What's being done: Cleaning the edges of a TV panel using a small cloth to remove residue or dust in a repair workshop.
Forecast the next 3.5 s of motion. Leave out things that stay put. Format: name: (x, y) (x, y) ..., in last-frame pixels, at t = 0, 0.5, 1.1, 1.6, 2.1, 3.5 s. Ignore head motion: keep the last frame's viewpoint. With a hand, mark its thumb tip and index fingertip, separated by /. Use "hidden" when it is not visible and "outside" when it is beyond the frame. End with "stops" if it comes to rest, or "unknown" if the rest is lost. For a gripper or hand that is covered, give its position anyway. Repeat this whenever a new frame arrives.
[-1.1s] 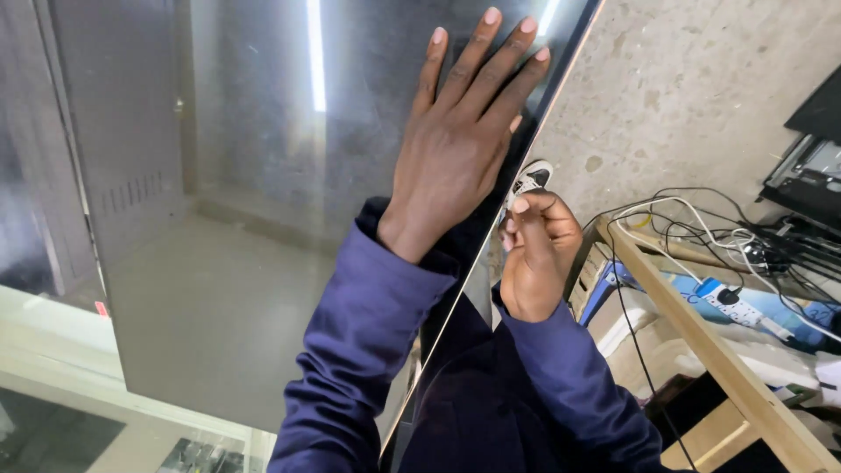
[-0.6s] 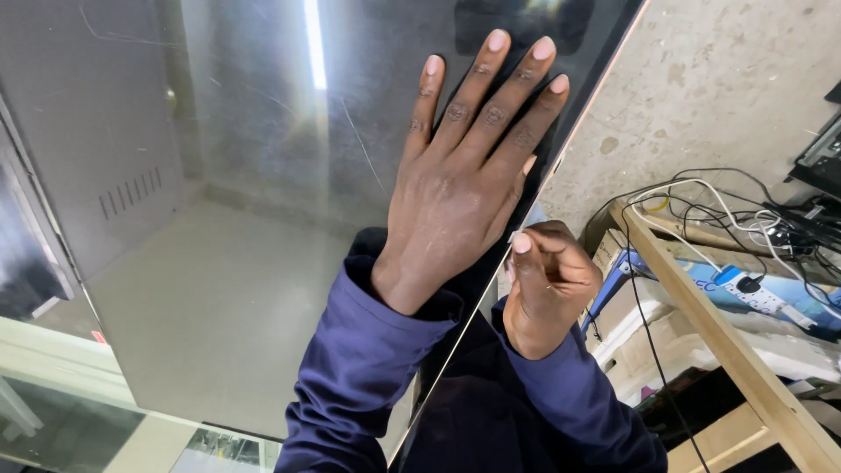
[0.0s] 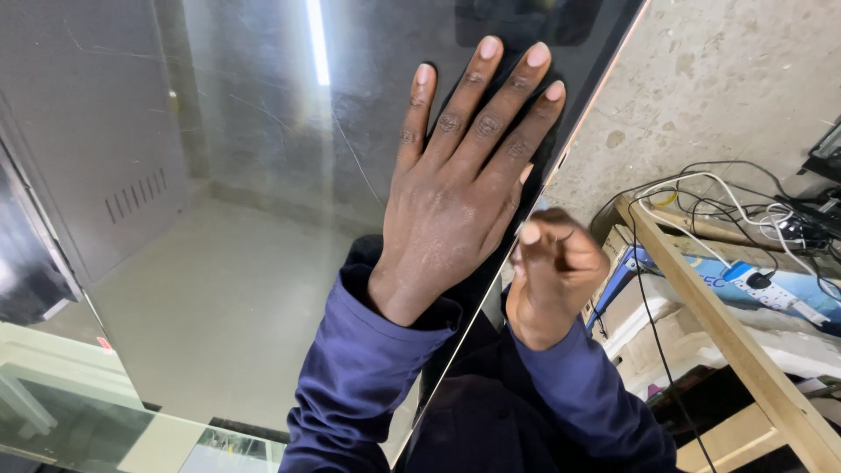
small pale cloth scrap: (520, 231) (524, 231) (528, 231) (516, 239) (526, 221) (549, 270)
left hand: (517, 143)/(560, 85) (513, 145)/(558, 86) (526, 142)/(562, 83) (516, 139)/(565, 81) (523, 140)/(562, 80) (527, 162)/(563, 97)
right hand: (527, 228)/(522, 235) (713, 167)/(710, 178) (539, 231)/(529, 246) (523, 236)/(520, 245) (532, 216)/(530, 230) (567, 266)/(564, 266)

